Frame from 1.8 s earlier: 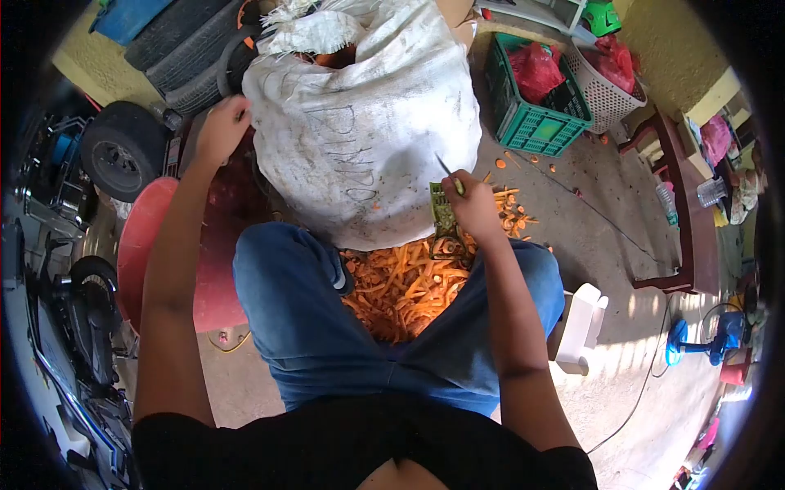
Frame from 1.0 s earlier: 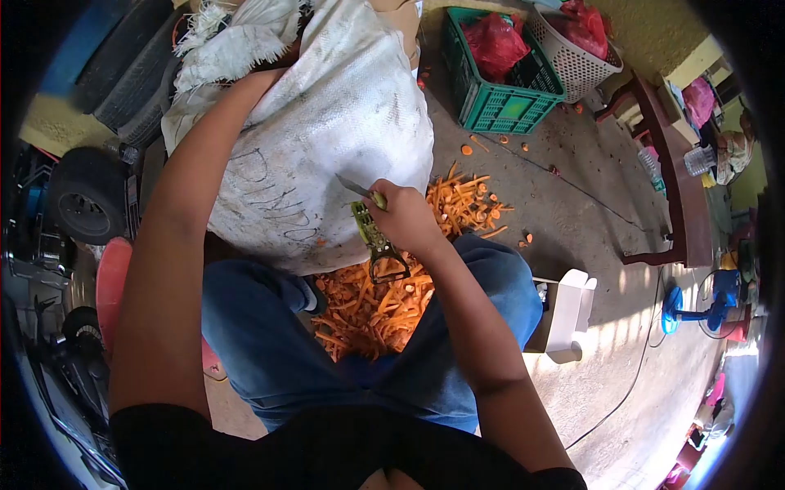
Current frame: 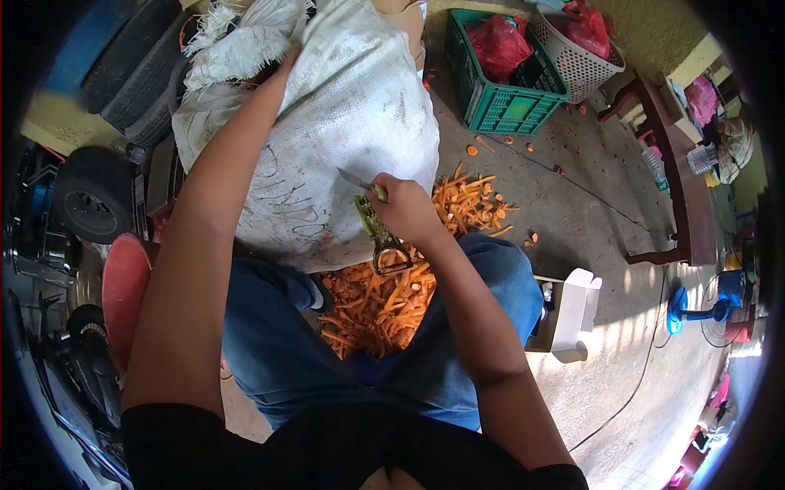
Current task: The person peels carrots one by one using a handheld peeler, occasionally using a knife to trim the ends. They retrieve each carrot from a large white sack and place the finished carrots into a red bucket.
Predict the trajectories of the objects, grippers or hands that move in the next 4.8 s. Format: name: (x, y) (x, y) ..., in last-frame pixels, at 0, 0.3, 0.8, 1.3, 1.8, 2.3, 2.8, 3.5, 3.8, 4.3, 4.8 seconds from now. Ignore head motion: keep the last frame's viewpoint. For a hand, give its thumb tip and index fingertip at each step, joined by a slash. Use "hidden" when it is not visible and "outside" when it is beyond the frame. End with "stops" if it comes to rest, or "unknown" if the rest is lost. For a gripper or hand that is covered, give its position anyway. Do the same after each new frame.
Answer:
large carrot: hidden (227, 63) (239, 232) (316, 285) (324, 281) (313, 288) (354, 308) (348, 308) (337, 293) (356, 321) (324, 305)
green peeler with grater: (379, 232) (385, 231) (393, 240) (374, 248) (382, 238) (326, 281) (437, 192) (385, 210) (387, 226) (441, 191) (330, 277)
small green-handled knife: (364, 184) (388, 189) (393, 191) (403, 199) (426, 197) (363, 235) (476, 173) (422, 188) (431, 189) (478, 175) (357, 238)
left hand: (319, 51)/(318, 46) (240, 65)/(238, 56) (180, 258)/(195, 227) (285, 275)/(306, 263) (300, 278)/(337, 264) (301, 283)/(329, 270) (333, 290)/(365, 297) (329, 281)/(354, 288) (324, 273)/(353, 272) (334, 295)/(356, 300) (309, 271)/(339, 269)
right hand: (370, 193)/(379, 191) (378, 192)/(386, 189) (385, 201)/(395, 199) (374, 213)/(376, 213) (395, 192)/(384, 202) (329, 236)/(332, 238) (459, 158)/(464, 165) (400, 177)/(409, 181) (403, 186)/(399, 195) (460, 161)/(459, 170) (337, 233)/(345, 233)

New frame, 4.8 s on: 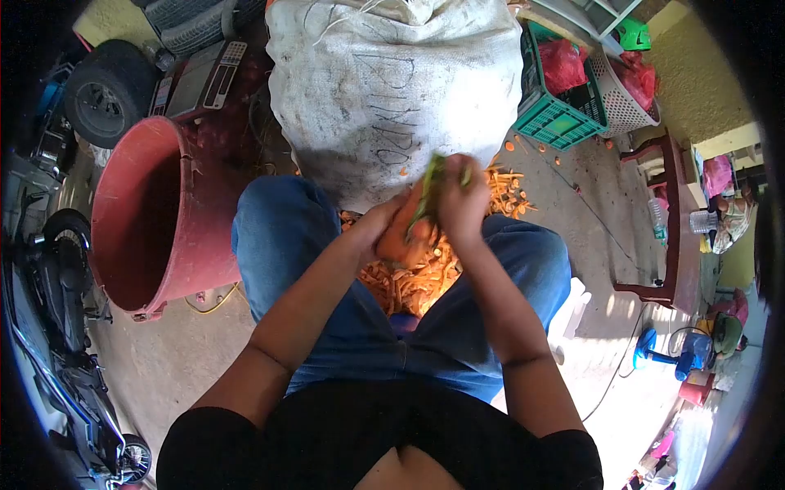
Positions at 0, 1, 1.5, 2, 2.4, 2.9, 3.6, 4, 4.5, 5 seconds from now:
large carrot: (405, 229) (426, 246) (398, 216) (417, 245) (407, 216) (397, 226) (399, 214) (392, 221) (417, 243) (408, 217)
green peeler with grater: (427, 200) (483, 159) (430, 190) (481, 156) (449, 183) (406, 209) (463, 172) (410, 207) (513, 161) (486, 162)
small green-handled knife: (469, 170) (518, 151) (489, 158) (516, 149) (508, 155) (439, 186) (511, 148) (441, 182) (551, 154) (535, 144)
left hand: (403, 189)/(428, 198) (422, 217)/(438, 227) (397, 185)/(422, 186) (415, 214)/(427, 229) (405, 182)/(426, 193) (392, 185)/(418, 191) (394, 180)/(418, 195) (395, 182)/(421, 189) (413, 202)/(430, 222) (401, 182)/(423, 201)
right hand: (454, 160)/(455, 163) (504, 139)/(505, 141) (451, 153)/(448, 157) (504, 136)/(500, 141) (477, 146)/(470, 152) (422, 172)/(428, 170) (488, 143)/(480, 149) (426, 170)/(428, 169) (537, 142)/(529, 148) (513, 137)/(505, 141)

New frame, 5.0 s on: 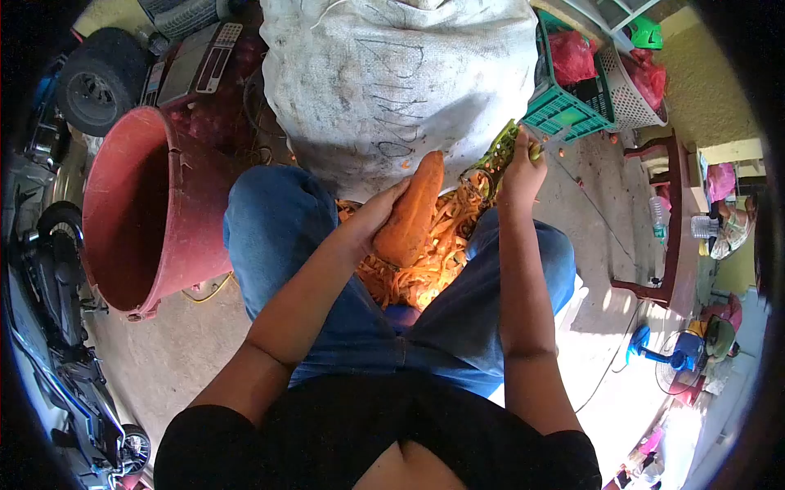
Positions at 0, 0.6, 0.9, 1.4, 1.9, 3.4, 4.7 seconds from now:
green peeler with grater: (494, 159) (472, 169) (444, 178) (464, 171) (439, 188) (518, 157) (507, 151)
small green-handled knife: (547, 143) (521, 146) (497, 147) (518, 151) (497, 159) (557, 157) (552, 149)
left hand: (404, 178)/(427, 198) (403, 179)/(425, 193) (398, 172)/(422, 179) (405, 175)/(429, 183) (405, 173)/(432, 184) (431, 211)/(433, 203) (419, 192)/(440, 214)
right hand: (525, 135)/(516, 138) (494, 137)/(486, 140) (467, 143)/(456, 149) (489, 141)/(480, 144) (466, 151)/(458, 156) (545, 140)/(536, 140) (537, 132)/(528, 135)

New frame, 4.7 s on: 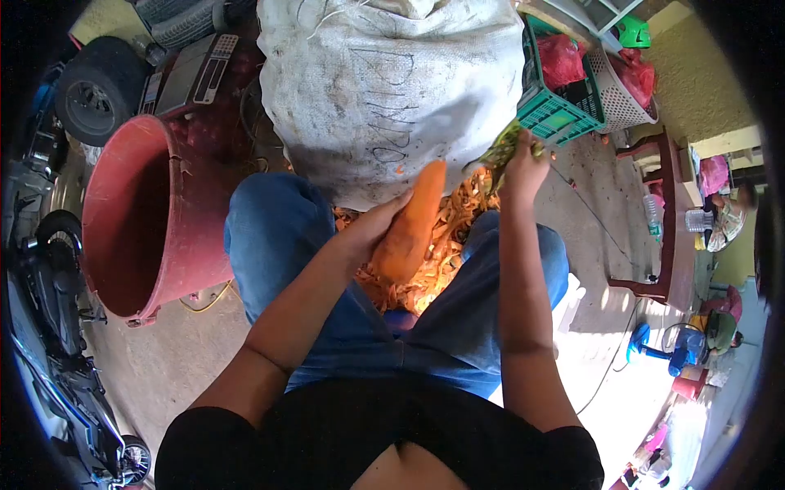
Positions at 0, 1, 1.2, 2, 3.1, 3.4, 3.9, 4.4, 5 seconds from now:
large carrot: (411, 227) (392, 210) (413, 236) (416, 232) (410, 225) (393, 218) (398, 208) stops
green peeler with grater: (498, 152) (411, 201) (471, 154) (475, 154) (492, 163) (416, 201) (444, 188) (497, 174) (478, 180)
small green-handled knife: (541, 148) (458, 166) (510, 146) (522, 138) (538, 153) (463, 165) (500, 157) (554, 160) (535, 149)
left hand: (413, 193)/(434, 215) (394, 175)/(422, 180) (410, 198)/(433, 216) (412, 197)/(433, 217) (408, 196)/(429, 214) (396, 183)/(419, 188) (398, 178)/(422, 188) (385, 171)/(416, 189) (387, 172)/(418, 187)
right hand: (526, 132)/(517, 135) (431, 164)/(431, 166) (496, 134)/(492, 142) (505, 130)/(499, 137) (520, 138)/(510, 146) (435, 162)/(432, 165) (470, 150)/(463, 155) (534, 142)/(522, 145) (506, 142)/(494, 146)

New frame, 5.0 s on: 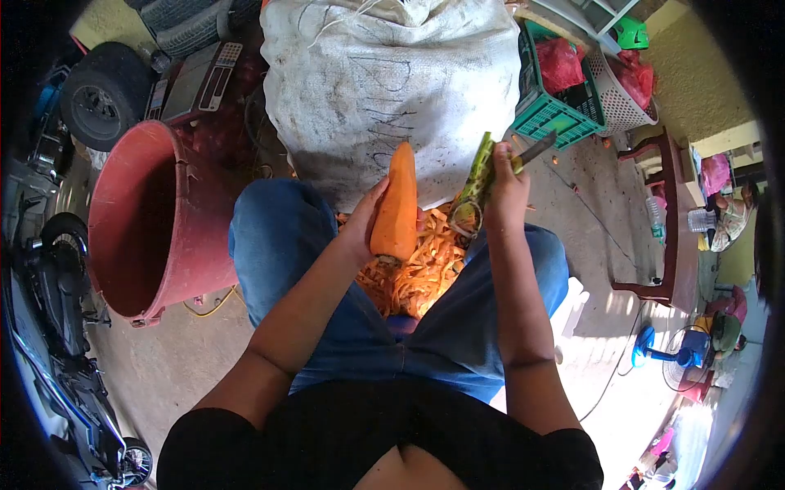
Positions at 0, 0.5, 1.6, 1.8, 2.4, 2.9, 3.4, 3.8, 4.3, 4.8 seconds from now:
large carrot: (395, 207) (409, 233) (404, 217) (393, 225) (393, 226) (417, 231) (416, 246) (405, 214) (408, 206) (394, 222)
green peeler with grater: (475, 184) (448, 172) (443, 194) (413, 210) (409, 209) (508, 162) (478, 157) (486, 173) (443, 231) (407, 274)
small green-handled knife: (531, 152) (490, 160) (501, 169) (453, 181) (450, 180) (547, 158) (516, 152) (520, 156) (429, 193) (439, 192)
left hand: (386, 177)/(416, 192) (400, 199)/(428, 217) (401, 191)/(425, 204) (396, 188)/(423, 197) (399, 190)/(424, 199) (418, 208)/(432, 225) (413, 213)/(428, 226) (419, 229)/(413, 203) (412, 235)/(406, 205) (414, 222)/(401, 196)
right hand: (502, 146)/(490, 150) (473, 146)/(470, 151) (468, 159)/(464, 167) (437, 170)/(437, 169) (433, 168)/(431, 170) (533, 140)/(523, 144) (503, 136)/(497, 145) (514, 141)/(513, 142) (437, 199)/(442, 192) (401, 219)/(380, 203)

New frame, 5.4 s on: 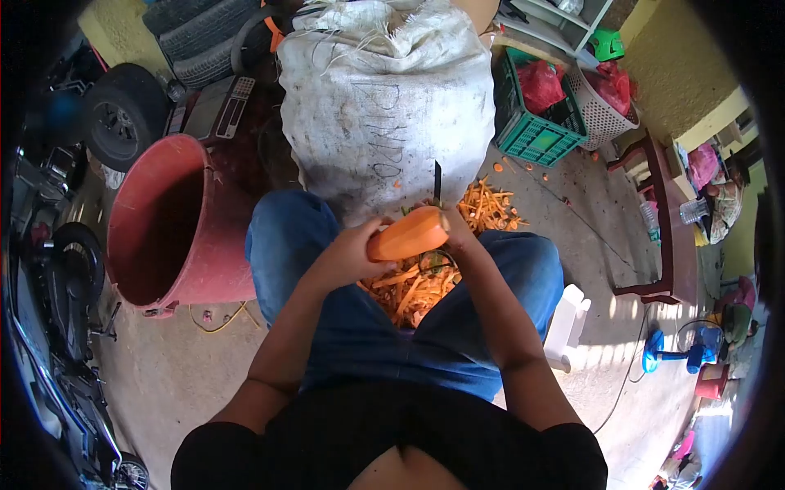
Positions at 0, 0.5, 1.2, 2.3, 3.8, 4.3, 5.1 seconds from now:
large carrot: (405, 236) (400, 220) (392, 246) (173, 184) hidden hidden hidden
green peeler with grater: (435, 261) (438, 258) (434, 260) (471, 220) (478, 198) (483, 199) (507, 169)
small green-handled knife: (438, 187) (425, 217) (423, 215) (483, 185) (499, 171) (506, 169) (528, 151)
left hand: (397, 267)/(392, 229) (403, 250)/(397, 215) (398, 272)/(408, 244) (169, 182)/(145, 168) (345, 468)/(356, 467) (402, 143)/(427, 141) (401, 34)/(407, 37)
right hand: (419, 210)/(411, 203) (432, 228)/(437, 218) (418, 222)/(422, 215) (473, 187)/(472, 190) (488, 172)/(486, 175) (494, 170)/(489, 175) (521, 144)/(523, 149)

